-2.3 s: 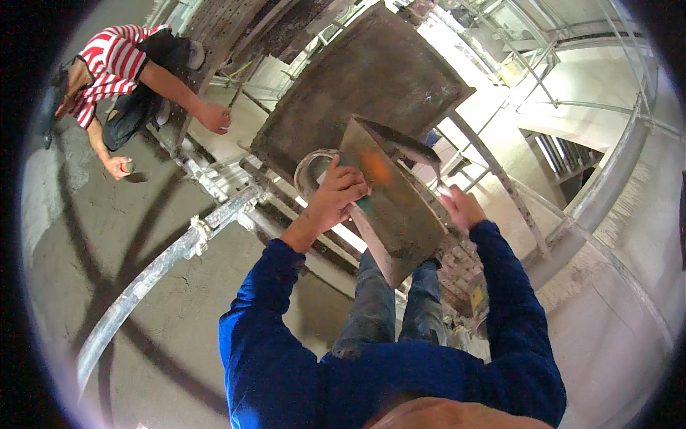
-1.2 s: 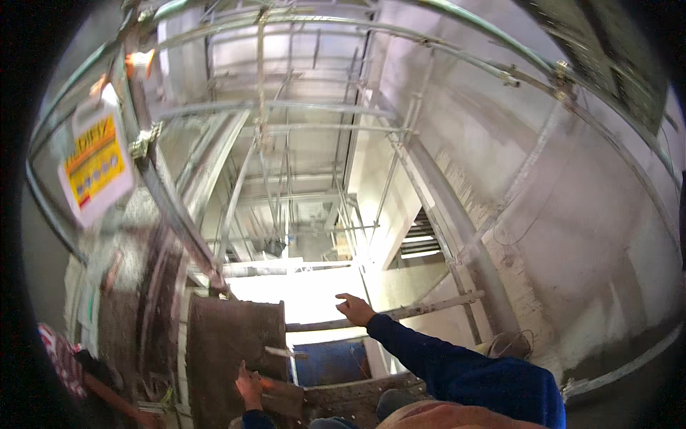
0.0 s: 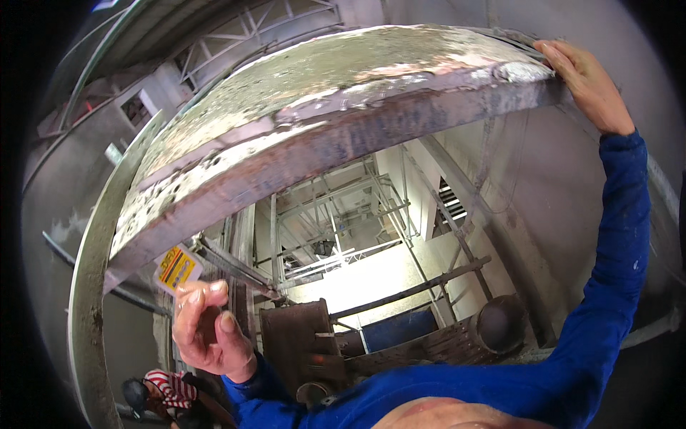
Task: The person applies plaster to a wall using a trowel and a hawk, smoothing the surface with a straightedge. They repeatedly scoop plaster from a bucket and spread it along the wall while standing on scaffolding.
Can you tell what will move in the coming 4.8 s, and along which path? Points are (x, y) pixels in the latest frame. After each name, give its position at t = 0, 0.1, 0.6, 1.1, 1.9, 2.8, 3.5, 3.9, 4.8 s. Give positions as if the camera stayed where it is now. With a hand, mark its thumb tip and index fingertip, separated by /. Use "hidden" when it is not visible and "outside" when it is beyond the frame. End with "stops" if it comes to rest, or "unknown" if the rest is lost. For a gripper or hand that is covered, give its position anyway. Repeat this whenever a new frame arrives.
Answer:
mortar-covered pink board: (332, 73) (326, 76) (223, 115) (155, 157) (315, 121) (374, 161) (391, 295) (458, 307) (467, 332)
left hand: (226, 317)/(193, 289) (217, 303)/(183, 277) (139, 222)/(111, 212) (131, 280)/(115, 259) (131, 257)/(161, 224) (144, 252)/(158, 234) (350, 411)/(381, 358) outside/(446, 390) (438, 341)/(443, 327)

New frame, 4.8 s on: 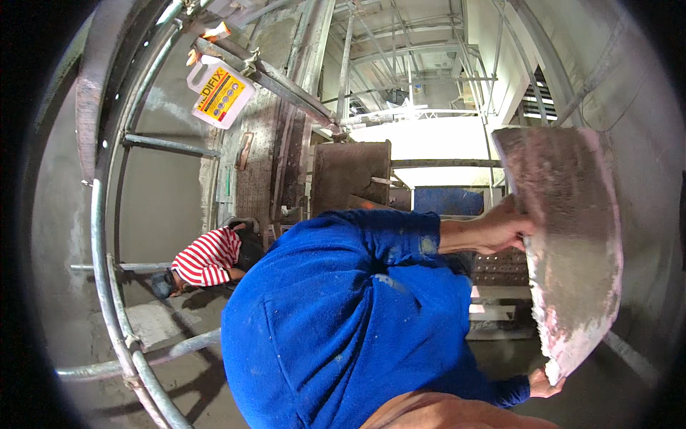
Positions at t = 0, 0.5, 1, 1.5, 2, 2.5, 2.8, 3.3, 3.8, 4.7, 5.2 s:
pointed trowel with white handle: (378, 180) (378, 180) (378, 180) (378, 180) (378, 180) (378, 180) (378, 180) (378, 180) (372, 173) (368, 173) (397, 190)
mortar-covered pink board: (568, 236) (492, 162) (290, 6) (290, 6) hidden hidden hidden hidden hidden hidden hidden
left hand: (532, 230)/(541, 214) (442, 151)/(448, 154) (282, 98)/(288, 95) (355, 271)/(355, 271) (393, 218)/(395, 222) (363, 264)/(362, 263) (362, 256)/(360, 256) (364, 253)/(366, 256) (367, 281)/(365, 281) (386, 287)/(386, 287) (378, 217)/(371, 221)
right hand: (561, 379)/(566, 367) (556, 255)/(556, 245) (288, 70)/(294, 63) (498, 265)/(505, 265) (459, 204)/(463, 208) (364, 249)/(361, 247) (362, 249)/(364, 248) (356, 246)/(356, 244) (390, 178)/(391, 171) (392, 185)/(396, 187) (413, 202)/(419, 200)

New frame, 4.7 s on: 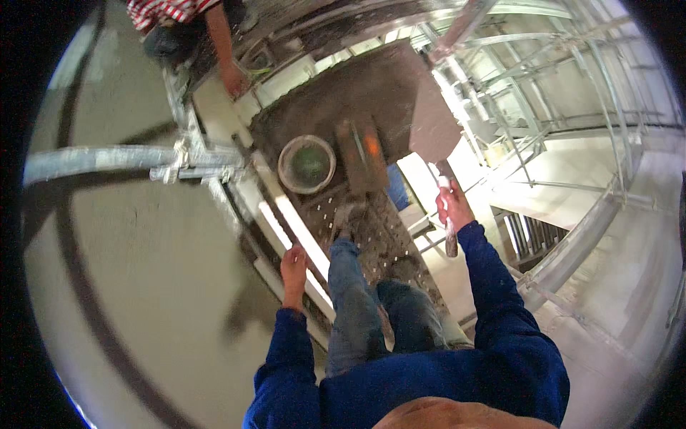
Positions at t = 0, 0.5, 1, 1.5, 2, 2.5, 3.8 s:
rectangular plastering float with green handle: (361, 153) (361, 153) (362, 122) (397, 83) (366, 73) (326, 100) (358, 136)
pointed trowel with white handle: (437, 145) (419, 177) (424, 164) (400, 146) (436, 176) (377, 160) (441, 177)
left hand: (302, 250)/(301, 247) (366, 166)/(356, 160) (357, 117)/(354, 121) (386, 89)/(372, 91) (365, 87)/(361, 88) (309, 110)/(319, 107) (355, 152)/(355, 144)
right hand: (441, 190)/(440, 193) (419, 209)/(422, 212) (421, 199)/(420, 204) (407, 156)/(409, 159) (443, 223)/(444, 223) (399, 225)/(408, 212) (429, 222)/(425, 224)

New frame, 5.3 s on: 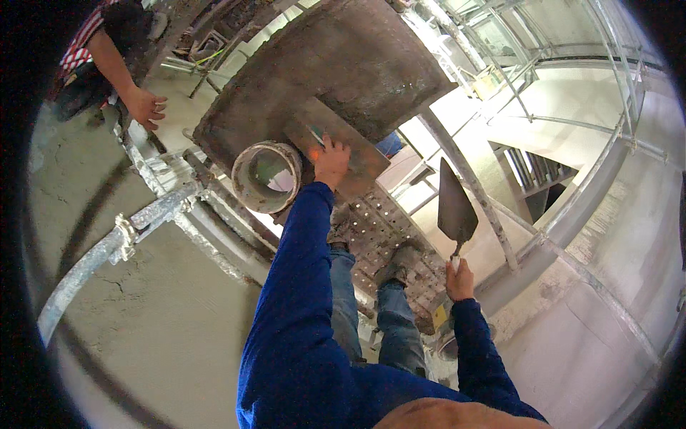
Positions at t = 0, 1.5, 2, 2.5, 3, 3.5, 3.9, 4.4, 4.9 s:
pointed trowel with white handle: (457, 218) (492, 255) (490, 291) (490, 269) (496, 239) (503, 217) (468, 256) (326, 260) (272, 308)
right hand: (447, 262)/(456, 259) (476, 283)/(486, 275) (475, 315)/(479, 314) (468, 295)/(471, 293) (500, 265)/(505, 261) (511, 255)/(518, 250) (506, 280)/(515, 276) (405, 273)/(414, 259) (338, 307)/(340, 298)

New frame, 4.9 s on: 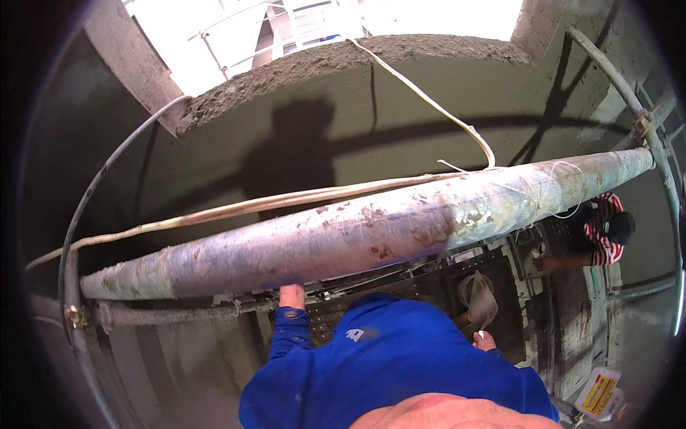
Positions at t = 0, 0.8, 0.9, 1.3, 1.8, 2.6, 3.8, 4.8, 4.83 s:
pointed trowel with white handle: (481, 307) (514, 248) (524, 240) (520, 216) hidden hidden (506, 118) (500, 112) (501, 111)
long aluminium straightedge: (397, 268) (470, 149) (471, 147) (496, 140) (434, 143) (348, 154) (336, 98) stops
left hand: (271, 253)/(284, 237) (247, 252)/(253, 239) (246, 253)/(251, 240) (254, 242)/(256, 228) (238, 223)/(245, 208) (232, 215)/(240, 195) (193, 158)/(201, 145) (190, 151)/(201, 142) (190, 151)/(201, 142)
right hand: (475, 333)/(477, 335) (502, 282)/(504, 286) (506, 276)/(508, 280) (509, 211)/(508, 211) (503, 153)/(506, 154) (502, 128)/(504, 130) (482, 93)/(472, 104) (474, 91)/(464, 96) (474, 91)/(464, 96)

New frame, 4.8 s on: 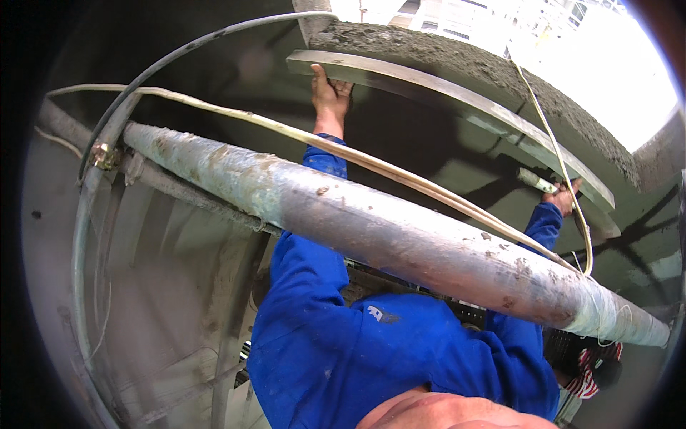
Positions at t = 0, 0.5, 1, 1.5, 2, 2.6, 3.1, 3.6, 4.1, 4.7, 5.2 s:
long aluminium straightedge: (472, 104) (472, 105) (471, 101) (473, 98) (476, 99) (479, 101) (488, 100) stops
right hand: (580, 180)/(570, 178) (580, 180)/(569, 181) (582, 178)/(574, 176) (583, 176)/(577, 174) (581, 174)/(576, 172) (578, 173)/(575, 174) (577, 171)/(572, 174) (578, 171)/(573, 175) (578, 170)/(573, 174) (575, 164)/(571, 172) (576, 163)/(571, 172)

